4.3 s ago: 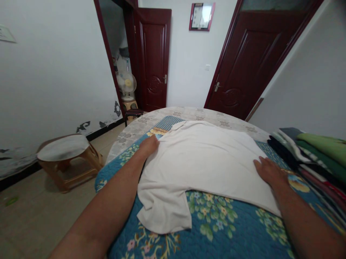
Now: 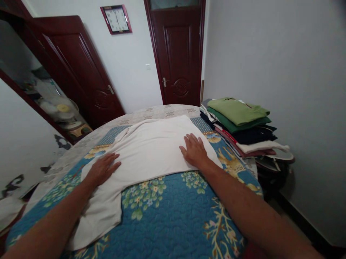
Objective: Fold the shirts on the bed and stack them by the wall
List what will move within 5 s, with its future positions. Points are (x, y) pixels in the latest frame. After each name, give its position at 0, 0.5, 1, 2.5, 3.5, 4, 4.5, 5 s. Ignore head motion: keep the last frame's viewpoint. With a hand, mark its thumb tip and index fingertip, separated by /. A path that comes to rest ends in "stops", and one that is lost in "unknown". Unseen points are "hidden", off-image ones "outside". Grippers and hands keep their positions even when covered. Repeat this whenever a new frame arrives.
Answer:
white T-shirt with black print: (152, 151) (149, 153) (152, 154) (143, 150) (145, 156) (148, 156) (142, 155) (140, 155)
left hand: (119, 163)/(119, 155) (118, 164)/(118, 155) (108, 170)/(104, 162) (126, 184)/(128, 169) (124, 188)/(127, 168) (125, 188)/(127, 170) (124, 186)/(126, 170) (107, 205)/(110, 185)
right hand: (181, 147)/(184, 138) (176, 158)/(179, 148) (199, 151)/(204, 144) (143, 170)/(146, 158) (188, 128)/(192, 125) (192, 132)/(195, 132) unknown

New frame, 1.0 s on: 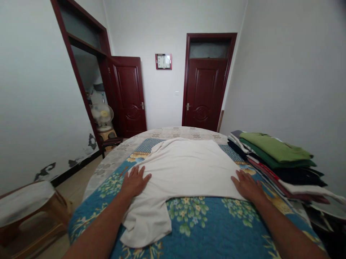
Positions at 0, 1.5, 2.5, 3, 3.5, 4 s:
white T-shirt with black print: (187, 170) (183, 164) (178, 170) (181, 171) (183, 168) (182, 167)
left hand: (149, 175)/(143, 167) (166, 193)/(167, 178) (164, 196)/(168, 178) (168, 197)/(167, 179) (166, 194)/(167, 179) (153, 208)/(157, 189)
right hand: (234, 177)/(237, 172) (184, 183)/(183, 172) (218, 152)/(221, 150) (223, 157)/(224, 158) unknown

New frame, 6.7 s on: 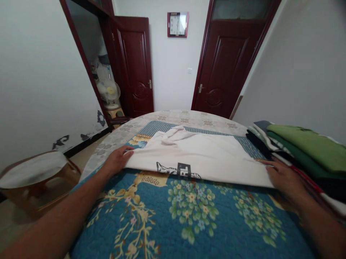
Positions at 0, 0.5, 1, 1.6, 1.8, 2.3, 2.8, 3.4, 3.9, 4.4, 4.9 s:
white T-shirt with black print: (196, 157) (196, 169) (195, 168) (202, 163) (199, 162) (200, 162) (205, 158) (198, 166) (204, 165) (198, 166) (200, 164)
left hand: (133, 151)/(134, 151) (124, 172)/(125, 169) (133, 158)/(133, 155) (147, 153)/(147, 149) (146, 153)/(148, 150) (145, 151)/(147, 145) (145, 151)/(149, 145) (144, 152)/(151, 142) (141, 158)/(150, 153) (141, 154)/(144, 152) (150, 147)/(149, 149)

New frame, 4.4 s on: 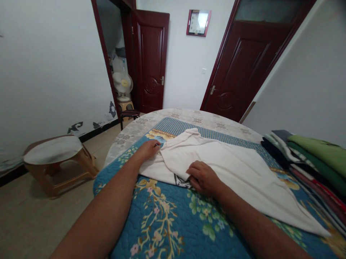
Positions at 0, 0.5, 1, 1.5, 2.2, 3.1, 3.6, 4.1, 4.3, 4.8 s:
white T-shirt with black print: (216, 165) (218, 164) (217, 163) (217, 164) (221, 168) (208, 155) (206, 157) stops
left hand: (159, 147)/(161, 146) (167, 142)/(166, 143) unknown
right hand: (191, 177)/(187, 176) (192, 180)/(187, 178) (191, 180)/(187, 179) (189, 181)/(186, 179) (188, 178)/(187, 177) (209, 169)/(208, 165) (296, 209)/(295, 205) (329, 216)/(326, 214) (335, 221)/(327, 215) (304, 202)/(305, 206)

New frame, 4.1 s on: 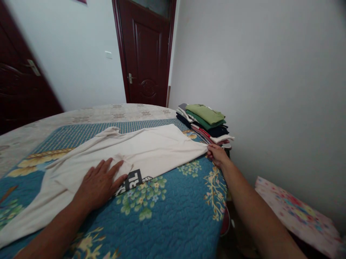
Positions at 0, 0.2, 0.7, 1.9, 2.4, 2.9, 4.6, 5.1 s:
white T-shirt with black print: (132, 153) (132, 153) (133, 154) (132, 162) (133, 159) (134, 162) (133, 166) (134, 167)
left hand: (124, 176)/(121, 163) (123, 176)/(121, 163) (121, 175)/(119, 163) (119, 178)/(116, 165) (118, 178)/(112, 164) (113, 176)/(107, 165) unknown
right hand: (206, 146)/(206, 146) (208, 147)/(207, 146) (198, 146)/(199, 148) (194, 146)/(194, 143) (161, 149)/(162, 142) (169, 137)/(172, 133) (171, 133)/(172, 133) unknown

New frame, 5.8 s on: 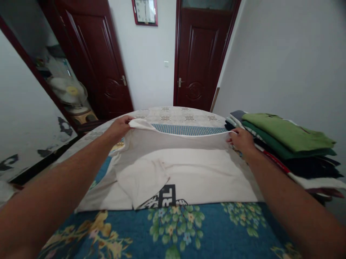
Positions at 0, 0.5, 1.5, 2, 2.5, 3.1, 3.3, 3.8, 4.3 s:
white T-shirt with black print: (174, 170) (181, 179) (182, 178) (181, 183) (179, 186) (183, 185) (185, 183) (191, 184) (194, 179)
left hand: (140, 125)/(137, 124) (128, 171)/(128, 164) (124, 178)/(126, 171) (122, 172)/(118, 177) (127, 184)/(128, 175) (135, 183)/(136, 166) (136, 185)/(139, 176) (112, 179)/(119, 173) (113, 162)/(112, 155)
right hand: (231, 133)/(228, 133) (241, 164)/(238, 163) (243, 171)/(237, 168) (202, 176)/(195, 171) (138, 190)/(138, 190) (149, 186)/(147, 190) (152, 183)/(148, 187) (165, 178)/(157, 174) (166, 174)/(163, 175)

